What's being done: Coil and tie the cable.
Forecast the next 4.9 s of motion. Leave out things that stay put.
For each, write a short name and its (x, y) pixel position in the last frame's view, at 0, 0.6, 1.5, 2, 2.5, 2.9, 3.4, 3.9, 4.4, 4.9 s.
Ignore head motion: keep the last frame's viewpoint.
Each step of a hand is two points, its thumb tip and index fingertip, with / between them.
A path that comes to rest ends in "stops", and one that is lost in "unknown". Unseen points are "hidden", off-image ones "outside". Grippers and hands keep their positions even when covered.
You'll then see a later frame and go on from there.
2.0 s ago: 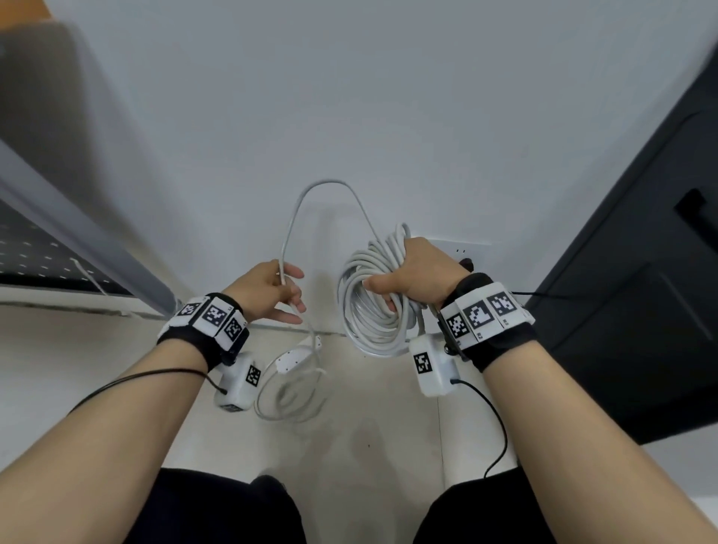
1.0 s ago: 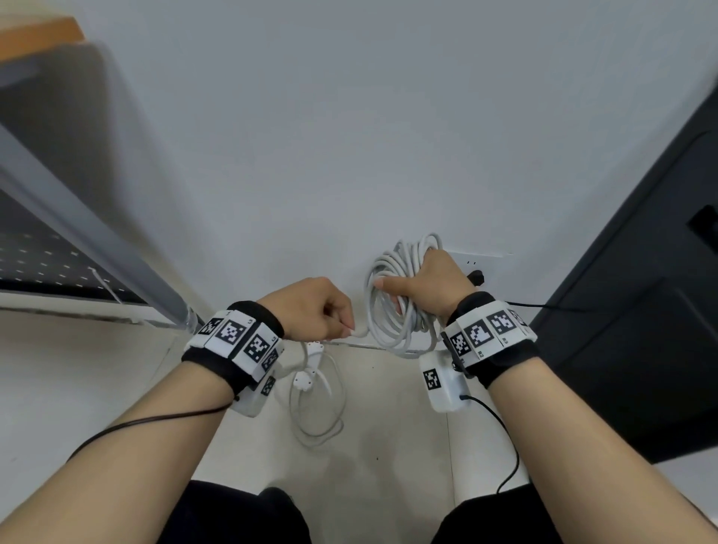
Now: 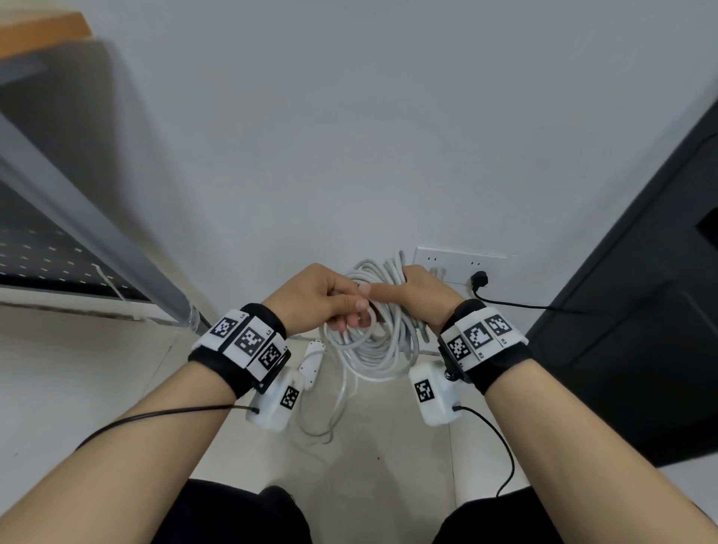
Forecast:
white extension cable with power strip: (375, 319) (386, 312) (377, 311) (391, 285) (388, 290) (375, 310) (380, 315) (399, 295) (399, 293) (412, 286)
left hand: (364, 305)/(369, 317) (368, 294)/(367, 303) (341, 293)/(330, 302) (343, 311)/(344, 323) (361, 340)/(356, 350) (366, 317)/(363, 321) (375, 294)/(369, 310) (306, 306)/(292, 316) (303, 315)/(292, 311) (253, 339)/(262, 339)
right hand: (356, 290)/(371, 303) (368, 304)/(366, 297) (371, 294)/(362, 285) (383, 271)/(386, 281) (374, 273)/(382, 281) (343, 305)/(361, 298) (364, 313)/(376, 307) (398, 290)/(400, 292) (404, 289)/(404, 289) (416, 278)/(423, 285)

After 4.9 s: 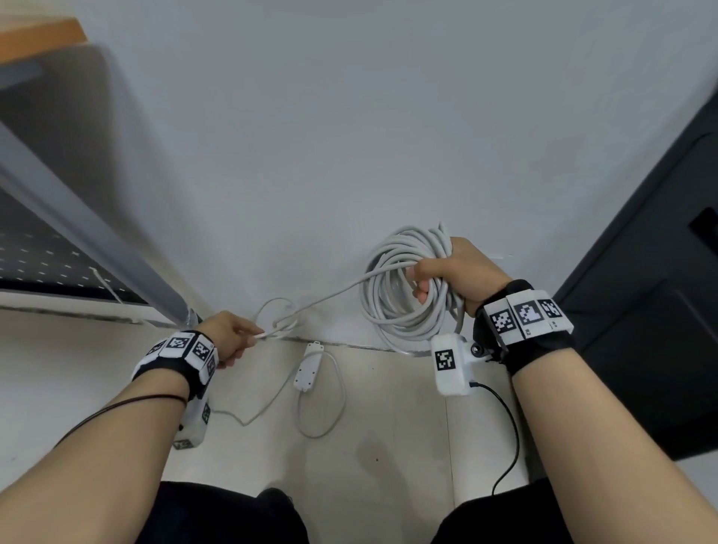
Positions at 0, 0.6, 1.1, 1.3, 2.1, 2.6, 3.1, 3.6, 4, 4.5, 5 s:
white extension cable with power strip: (407, 287) (415, 280) (413, 282) (410, 285) (443, 260) (433, 266) (428, 270) (426, 271) (427, 271) (441, 266) (435, 269)
left hand: (250, 341)/(259, 341) (281, 329)/(278, 337) (285, 336)/(291, 341) (288, 327)/(273, 325) (191, 375)/(190, 377) (228, 339)/(237, 350) (227, 325)/(235, 332) (238, 303)/(243, 322) (229, 338)/(238, 336) (224, 353)/(227, 352) (239, 347)/(218, 361)
right hand: (410, 279)/(418, 286) (418, 265)/(427, 270) (416, 271)/(422, 278) (412, 275)/(420, 282) (450, 246)/(461, 250) (442, 255)/(452, 259) (433, 257)/(443, 261) (430, 260)/(437, 268) (431, 261)/(438, 267) (448, 255)/(454, 259) (438, 257)/(446, 260)

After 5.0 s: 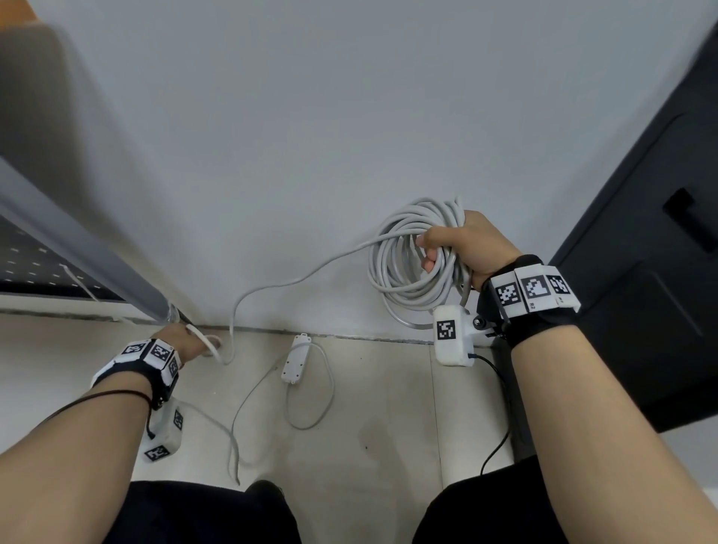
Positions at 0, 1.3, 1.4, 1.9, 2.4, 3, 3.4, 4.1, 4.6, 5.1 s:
white extension cable with power strip: (416, 257) (406, 262) (400, 268) (387, 270) (406, 254) (387, 282) (372, 288) (381, 276) (412, 250) (428, 243)
left hand: (222, 341)/(200, 357) (207, 347)/(229, 341) (228, 338)/(247, 325) (334, 328)/(343, 322) (273, 324)/(276, 331) (366, 295)/(374, 297) (353, 266)/(344, 260) (327, 264)/(320, 267) (252, 291)/(253, 310) (234, 315)/(227, 321)
right hand: (418, 244)/(425, 247) (409, 250)/(414, 256) (402, 254)/(407, 261) (386, 257)/(390, 264) (405, 241)/(410, 248) (362, 273)/(378, 276) (360, 271)/(357, 272) (375, 260)/(386, 267) (411, 232)/(419, 237) (428, 220)/(437, 228)

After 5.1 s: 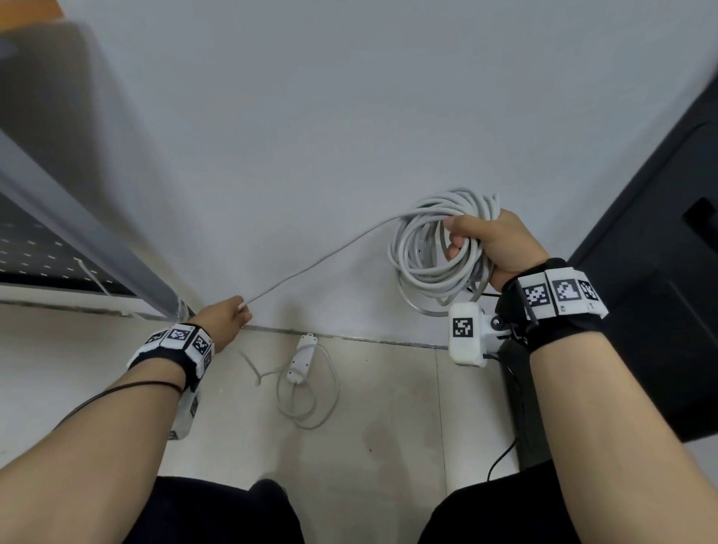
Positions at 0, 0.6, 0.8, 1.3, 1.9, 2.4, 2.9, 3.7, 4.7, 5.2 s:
white extension cable with power strip: (441, 247) (429, 258) (405, 281) (384, 304) (396, 296) (415, 277) (421, 277) (385, 300) (412, 278) (432, 276)
left hand: (244, 313)/(237, 319) (290, 340)/(291, 348) (360, 357)/(370, 366) (377, 304)/(360, 307) (328, 287)/(307, 307) (270, 299)/(259, 303) (333, 344)/(330, 352) (373, 274)/(363, 283) (277, 287)/(277, 299) (273, 265)/(286, 275)
right hand: (443, 224)/(453, 232) (416, 234)/(429, 249) (383, 269)/(401, 273) (354, 298)/(366, 291) (389, 285)/(400, 290) (414, 262)/(425, 272) (404, 270)/(417, 269) (363, 277)/(383, 285) (413, 272)/(417, 270) (424, 260)/(435, 261)

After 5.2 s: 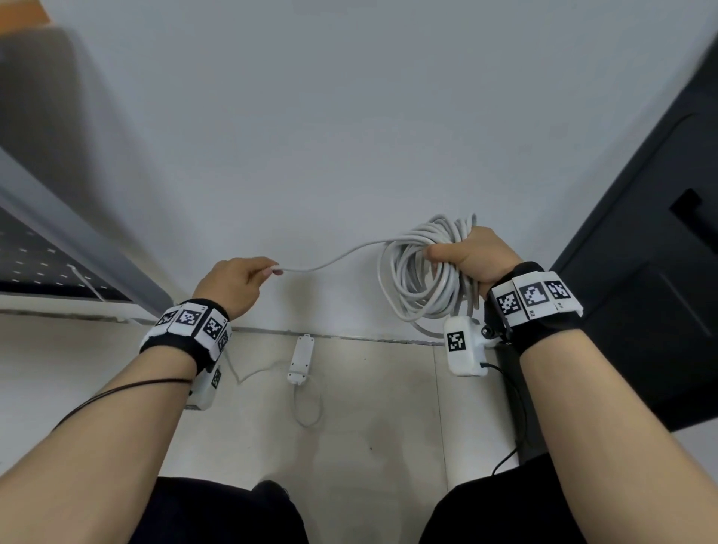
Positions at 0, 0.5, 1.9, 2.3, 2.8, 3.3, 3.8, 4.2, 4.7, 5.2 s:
white extension cable with power strip: (426, 273) (416, 278) (383, 291) (373, 303) (382, 292) (402, 279) (418, 271) (423, 269) (381, 295) (362, 303)
left hand: (267, 266)/(281, 275) (351, 332)/(359, 336) (349, 262)/(351, 281) (361, 262)/(359, 281) (324, 270)/(314, 276) (272, 283)/(264, 297) (248, 305)/(247, 319) (277, 293)/(276, 299) (338, 314)/(342, 320) (350, 291)/(345, 291)
right hand: (418, 257)/(429, 257) (393, 268)/(430, 266) (359, 291)/(364, 273) (348, 304)/(355, 294) (381, 279)/(386, 279) (406, 266)/(410, 268) (423, 257)/(427, 259) (413, 254)/(419, 254) (352, 289)/(370, 281) (331, 299)/(346, 287)

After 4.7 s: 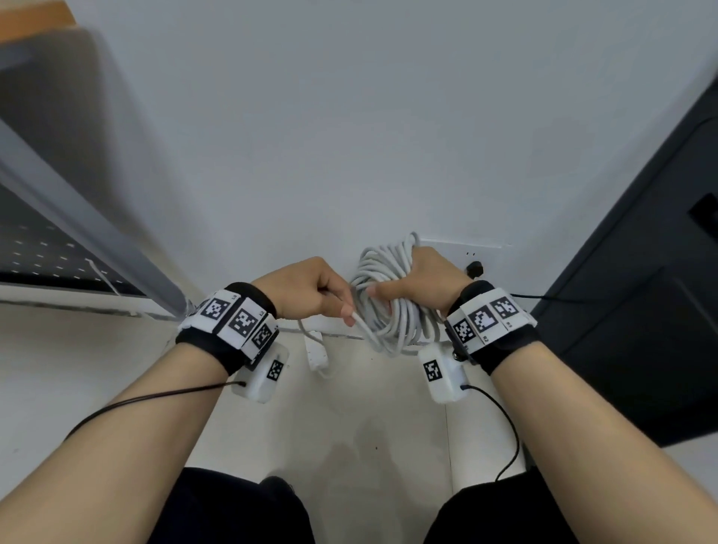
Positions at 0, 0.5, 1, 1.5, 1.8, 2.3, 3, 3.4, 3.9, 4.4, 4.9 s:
white extension cable with power strip: (392, 295) (373, 303) (370, 309) (397, 288) (403, 280) (399, 271) (362, 296) (343, 307) (345, 308) (365, 290) (375, 271)
left hand: (348, 313)/(352, 319) (361, 290)/(356, 291) (361, 278)/(342, 273) (279, 289)/(274, 294) (255, 307)/(247, 313) (253, 281)/(252, 285) (312, 309)/(326, 307) (330, 287)/(321, 275) (339, 276)/(319, 269) (276, 298)/(274, 302) (277, 293)/(286, 299)
right hand: (363, 289)/(380, 281) (342, 298)/(356, 287) (361, 303)/(367, 297) (391, 275)/(397, 274) (395, 261)/(403, 264) (384, 246)/(394, 250) (331, 293)/(347, 283) (329, 289)/(331, 284) (325, 295)/(330, 284) (349, 275)/(356, 273) (356, 246)/(367, 251)

